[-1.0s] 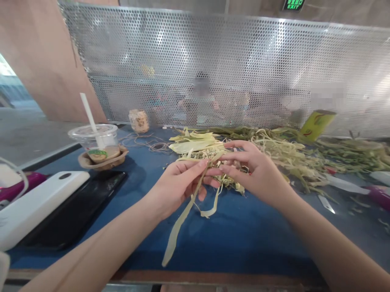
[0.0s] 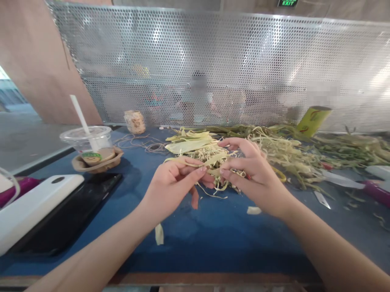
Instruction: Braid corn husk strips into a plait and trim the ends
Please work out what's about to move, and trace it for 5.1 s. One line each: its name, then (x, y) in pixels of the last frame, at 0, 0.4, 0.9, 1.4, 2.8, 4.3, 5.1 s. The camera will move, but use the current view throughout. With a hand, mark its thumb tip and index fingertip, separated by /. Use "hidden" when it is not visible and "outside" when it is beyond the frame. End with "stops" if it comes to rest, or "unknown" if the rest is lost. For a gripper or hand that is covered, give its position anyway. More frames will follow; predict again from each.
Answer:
pale corn husk strip braid: (208, 166) (200, 160) (209, 168) (215, 167) (211, 167) (209, 167) (208, 172)
left hand: (209, 171)/(210, 177) (198, 159)/(207, 156) (207, 166)/(212, 151) (211, 169)/(214, 152) (210, 169)/(202, 152) (206, 165)/(205, 163) (204, 167)/(201, 166)
right hand: (222, 170)/(221, 182) (229, 161)/(218, 156) (210, 171)/(206, 173) (214, 164)/(218, 176) (216, 164)/(211, 173) (218, 168)/(213, 170) (216, 178)/(205, 178)

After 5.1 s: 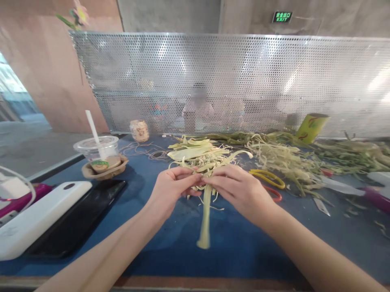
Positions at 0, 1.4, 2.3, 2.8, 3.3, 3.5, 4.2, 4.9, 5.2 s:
pale corn husk strip braid: (207, 178) (207, 189) (218, 191) (218, 193) (210, 189) (212, 188) (209, 186) (209, 185) (213, 184)
left hand: (203, 174)/(201, 173) (209, 194)/(207, 194) (220, 197)/(218, 203) (213, 198)/(219, 197) (218, 186)/(220, 196) (214, 185)/(217, 195) (214, 189)/(217, 195) (209, 191)/(215, 195) (211, 192)/(217, 195)
right hand: (214, 184)/(204, 184) (211, 200)/(206, 206) (212, 183)/(213, 178) (233, 160)/(240, 136) (234, 184)/(214, 195) (230, 189)/(216, 197) (218, 186)/(214, 192) (217, 192)/(217, 195) (223, 188)/(215, 177)

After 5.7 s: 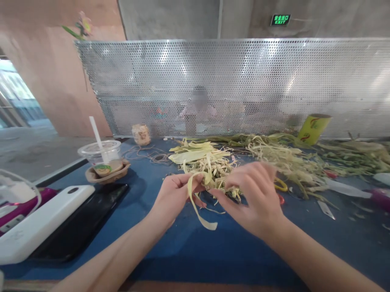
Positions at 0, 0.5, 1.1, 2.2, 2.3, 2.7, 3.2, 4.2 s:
pale corn husk strip braid: (207, 182) (207, 180) (187, 160) (211, 174) (211, 174) (213, 177) stops
left hand: (205, 174)/(212, 183) (204, 174)/(209, 176) (182, 160)/(185, 159) (203, 179)/(209, 172) (202, 177)/(201, 163) (204, 179)/(190, 154) (205, 180)/(200, 174) unknown
right hand: (213, 188)/(225, 188) (211, 191)/(218, 204) (226, 198)/(227, 201) (214, 183)/(207, 166) (214, 182)/(208, 166) (209, 184)/(214, 181) (210, 182)/(210, 184) (210, 185)/(213, 186)

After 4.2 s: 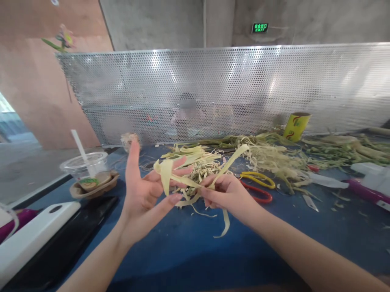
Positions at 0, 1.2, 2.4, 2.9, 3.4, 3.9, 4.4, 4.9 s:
pale corn husk strip braid: (199, 186) (199, 182) (213, 171) (202, 187) (200, 190) (197, 189) (200, 193) (204, 197)
right hand: (197, 191)/(200, 192) (203, 180)/(203, 188) (213, 170)/(213, 176) (205, 177)/(201, 181) (205, 188)/(201, 168) (209, 184)/(200, 174) (199, 192)/(201, 192) (203, 188)/(207, 190)

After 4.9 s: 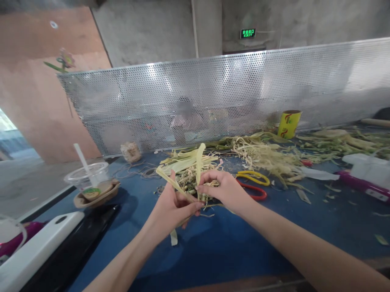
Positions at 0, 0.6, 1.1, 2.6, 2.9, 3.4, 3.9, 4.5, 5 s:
pale corn husk strip braid: (198, 197) (189, 191) (189, 196) (186, 194) (191, 193) (193, 194) (197, 196) (199, 200) (196, 200)
left hand: (204, 202)/(170, 171) (194, 188)/(174, 170) (191, 190)/(163, 172) (194, 198)/(170, 167) (195, 199)/(169, 170) (198, 198)/(176, 170) (199, 196)/(186, 176) (203, 203)/(175, 175) (201, 201)/(188, 179)
right hand: (196, 189)/(201, 190) (208, 175)/(200, 174) (194, 200)/(192, 206) (200, 198)/(184, 199) (198, 191)/(187, 192) (196, 192)/(195, 180) (201, 187)/(195, 177) (193, 192)/(198, 169) (201, 199)/(202, 208)

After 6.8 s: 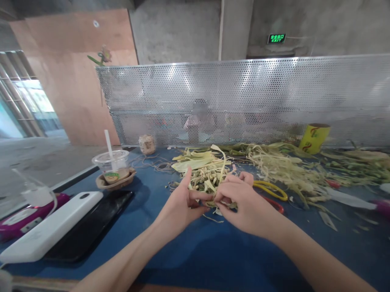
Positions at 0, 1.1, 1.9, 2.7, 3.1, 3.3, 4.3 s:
pale corn husk strip braid: (212, 202) (210, 196) (209, 195) (220, 187) (220, 189) (222, 187) (212, 188)
left hand: (213, 208)/(187, 169) (210, 198)/(180, 161) (211, 198)/(167, 158) (216, 217)/(184, 166) (214, 217)/(183, 170) (215, 216)/(181, 170) (189, 172)/(148, 151)
right hand: (221, 202)/(223, 208) (209, 203)/(208, 187) (207, 197)/(206, 199) (227, 174)/(227, 173) (219, 180)/(219, 185) (227, 174)/(233, 181) (213, 183)/(214, 193)

